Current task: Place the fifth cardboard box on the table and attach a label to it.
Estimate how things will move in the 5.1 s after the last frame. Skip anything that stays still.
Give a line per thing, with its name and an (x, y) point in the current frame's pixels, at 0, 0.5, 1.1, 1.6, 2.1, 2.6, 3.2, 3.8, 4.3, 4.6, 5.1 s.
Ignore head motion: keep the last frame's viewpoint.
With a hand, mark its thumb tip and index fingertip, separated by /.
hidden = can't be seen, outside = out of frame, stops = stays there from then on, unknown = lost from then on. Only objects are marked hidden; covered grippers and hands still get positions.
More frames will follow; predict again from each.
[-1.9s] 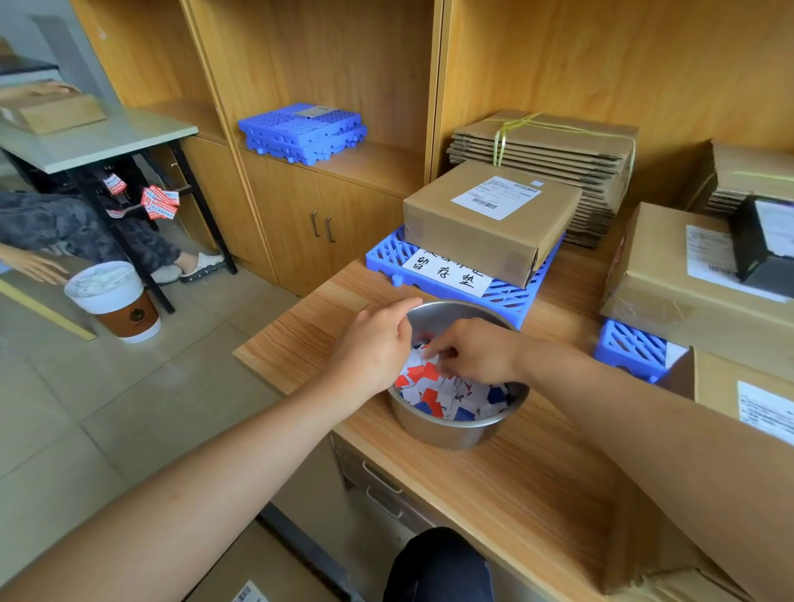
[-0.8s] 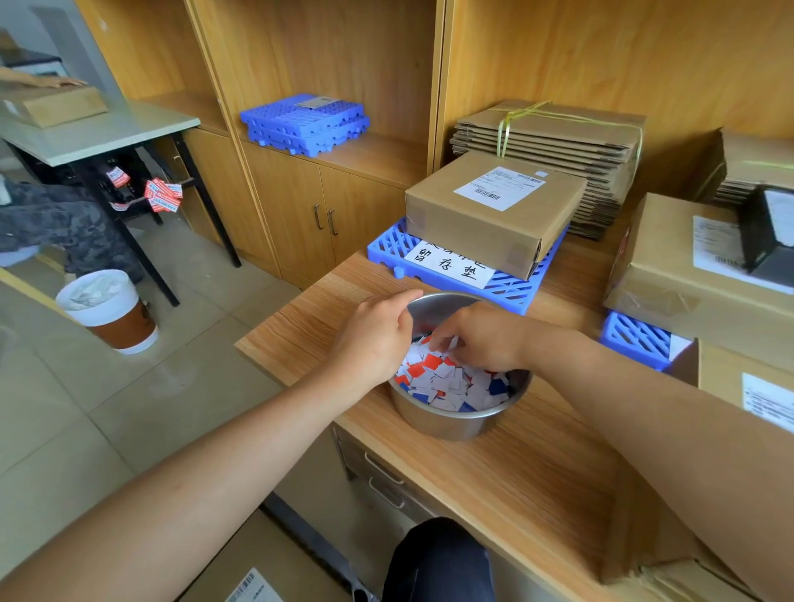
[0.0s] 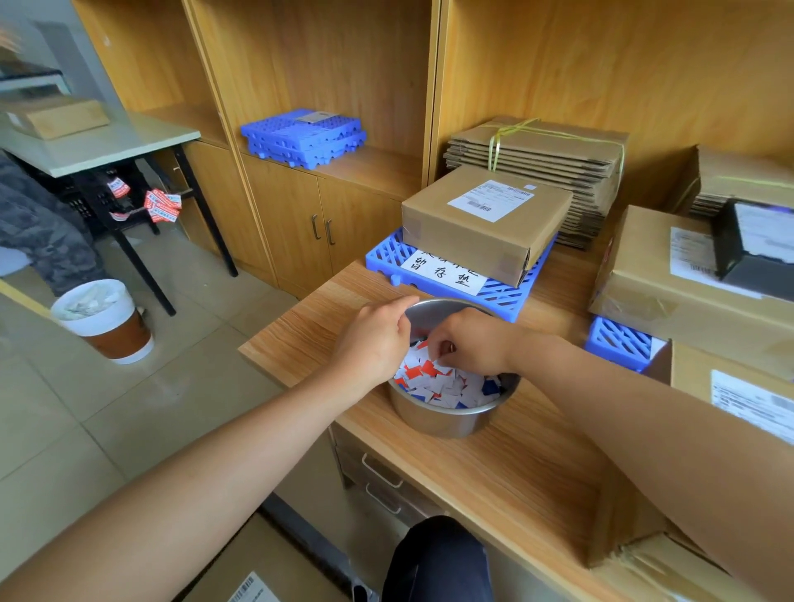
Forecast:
small red sticker: hidden (507, 305) outside outside (522, 318) hidden hidden hidden hidden hidden hidden
small white sticker: hidden hidden hidden hidden hidden hidden hidden (432, 337) (442, 319) (441, 313) (458, 286)
left hand: (398, 311)/(413, 292) (485, 313)/(496, 321) outside outside (451, 288)/(459, 282) (395, 316)/(420, 308) (395, 319)/(421, 312) (405, 310)/(425, 306) (435, 322)/(436, 317) (426, 306)/(429, 309) (449, 293)/(448, 291)
right hand: (440, 358)/(435, 361) (517, 316)/(508, 303) outside outside (536, 319)/(535, 320) (450, 363)/(432, 360) (436, 373)/(426, 379) (436, 340)/(442, 351) (447, 324)/(453, 336) (457, 332)/(445, 330) (477, 283)/(468, 290)

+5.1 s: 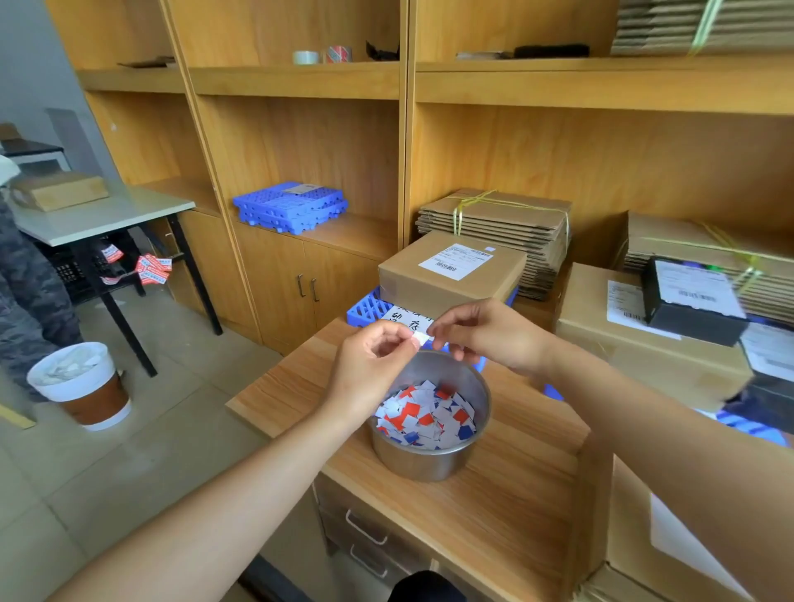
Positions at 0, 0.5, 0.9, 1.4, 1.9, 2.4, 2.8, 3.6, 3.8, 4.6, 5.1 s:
small white sticker: (422, 336) (612, 373) (790, 439) (747, 434) (738, 436) (739, 429) (728, 426) (737, 429) (724, 424) (742, 418) outside
left hand: (415, 343)/(414, 341) (591, 375)/(609, 375) outside/(784, 443) (745, 440)/(751, 458) (737, 446)/(727, 448) (732, 439)/(727, 447) (722, 437)/(716, 445) (729, 427)/(738, 433) (721, 422)/(722, 434) (738, 419)/(741, 432) outside
right hand: (438, 334)/(431, 340) (617, 372)/(631, 395) (781, 432)/outside (750, 433)/(779, 466) (738, 436)/(743, 462) (749, 434)/(747, 459) (733, 432)/(734, 457) (743, 437)/(762, 468) (739, 433)/(726, 447) (753, 418)/(747, 437) outside

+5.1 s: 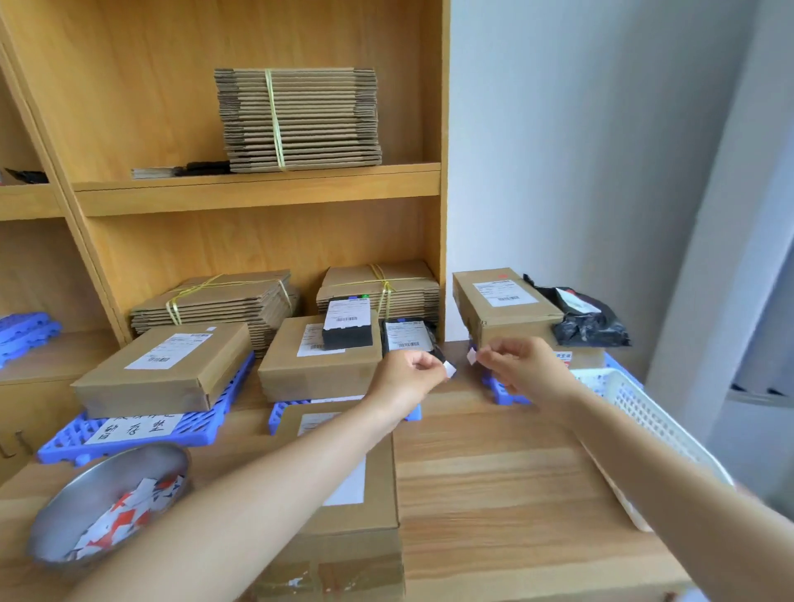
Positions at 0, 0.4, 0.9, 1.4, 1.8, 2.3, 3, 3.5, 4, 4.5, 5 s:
small white sticker: (471, 356) (637, 379) (650, 404) (491, 380) (382, 392) (339, 395) (363, 399) hidden hidden hidden hidden
sticker backing paper: (449, 369) (596, 392) hidden hidden hidden hidden hidden hidden hidden hidden hidden
left hand: (446, 371)/(445, 379) (598, 392)/(587, 401) (617, 411)/(619, 422) (491, 373)/(492, 400) (384, 393)/(377, 397) (328, 388)/(332, 401) (324, 396)/(328, 394) (318, 403)/(323, 401) (321, 402)/(322, 387) (321, 405)/(322, 391) (322, 407)/(322, 398)
right hand: (477, 351)/(478, 366) (649, 380)/(650, 394) (660, 403)/(658, 413) (499, 384)/(496, 389) (393, 391)/(393, 393) (348, 381)/(356, 406) (367, 402)/(375, 405) (369, 402)/(382, 405) (354, 395)/(389, 372) (364, 389)/(389, 368) (367, 390)/(386, 367)

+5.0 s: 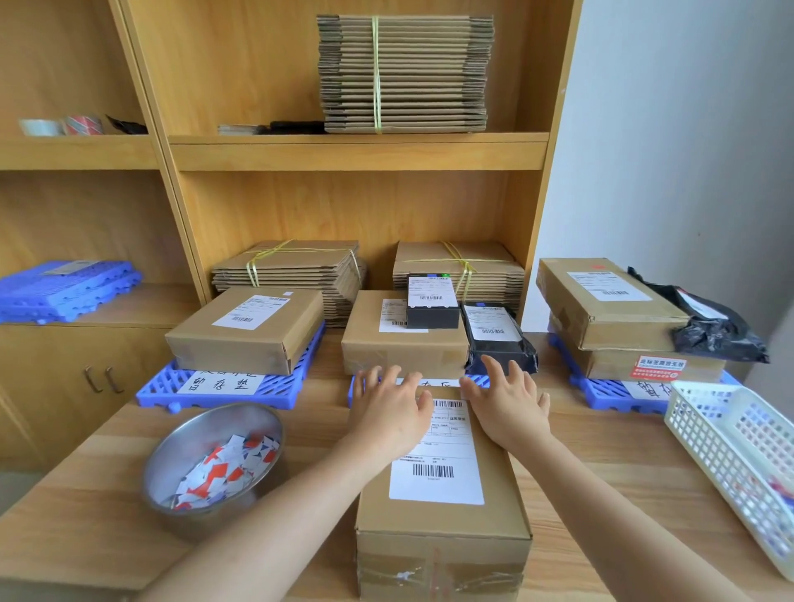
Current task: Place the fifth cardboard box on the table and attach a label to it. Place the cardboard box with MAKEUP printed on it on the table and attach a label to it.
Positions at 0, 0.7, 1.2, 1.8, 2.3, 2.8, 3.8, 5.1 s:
taped cardboard box with shipping label: (442, 494) (442, 494) (442, 494) (435, 497) (372, 394) (247, 304) (227, 283) (227, 283)
small white sticker: hidden hidden (469, 396) (476, 422) (394, 313) (258, 234) (246, 236) hidden
left hand: (422, 389)/(416, 379) (418, 389)/(416, 379) (414, 382)/(418, 368) (426, 588)/(414, 459) (350, 460)/(332, 363) (217, 330)/(208, 278) (155, 289)/(153, 294) outside
right hand: (469, 377)/(485, 355) (463, 381)/(484, 363) (474, 377)/(483, 360) (472, 566)/(469, 446) (390, 448)/(391, 361) (243, 319)/(256, 271) (229, 268)/(238, 255) outside

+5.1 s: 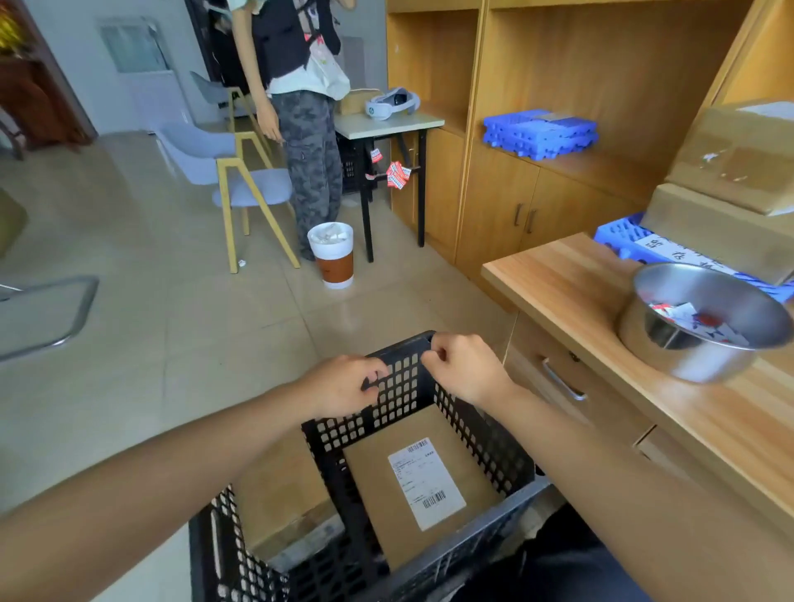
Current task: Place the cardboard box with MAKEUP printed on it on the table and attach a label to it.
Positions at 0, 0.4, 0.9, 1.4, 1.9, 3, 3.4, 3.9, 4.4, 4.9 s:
cardboard box printed MAKEUP: (283, 496) (283, 492) (292, 478) (312, 466) (497, 332) outside outside outside outside outside
left hand: (377, 388)/(387, 376) (252, 542)/(326, 465) (268, 527)/(347, 478) (306, 485)/(378, 411) (484, 340)/(551, 211) outside outside outside outside outside
right hand: (431, 354)/(441, 371) (366, 430)/(365, 439) (378, 435)/(380, 447) (386, 418)/(388, 387) (545, 359)/(576, 218) outside outside outside outside outside

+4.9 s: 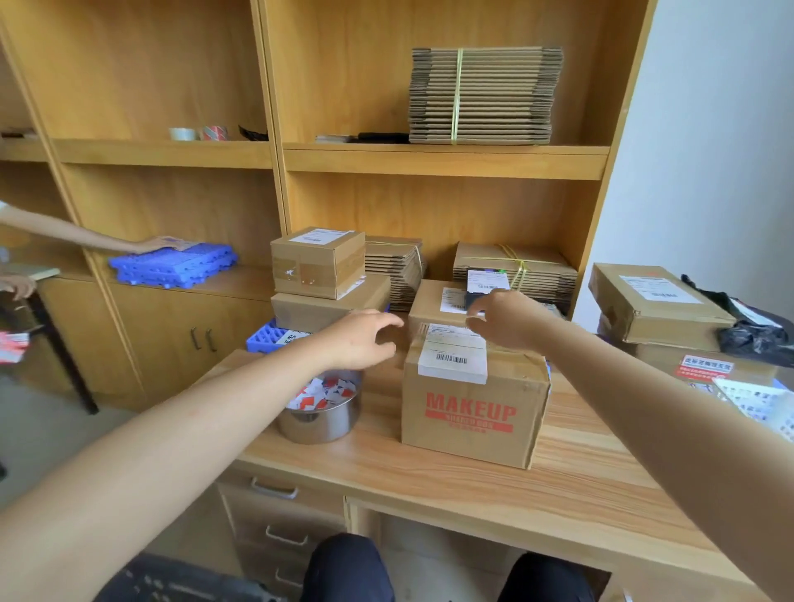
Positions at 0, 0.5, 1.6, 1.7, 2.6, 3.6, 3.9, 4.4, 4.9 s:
small white sticker: hidden hidden hidden hidden (317, 364) (415, 303) (478, 302) (491, 307) (487, 310)
left hand: (392, 346)/(401, 324) (280, 343)/(298, 344) (269, 367)/(281, 355) (264, 361)/(275, 351) (285, 354)/(287, 356) (407, 304)/(410, 304) (469, 304)/(473, 302) (491, 309)/(494, 310) (488, 312)/(486, 316)
right hand: (469, 321)/(468, 318) (349, 325)/(336, 332) (322, 373)/(328, 379) (322, 368)/(323, 374) (327, 364)/(319, 363) (416, 304)/(423, 315) (478, 302)/(482, 313) (491, 306)/(499, 320) (485, 310)/(491, 322)

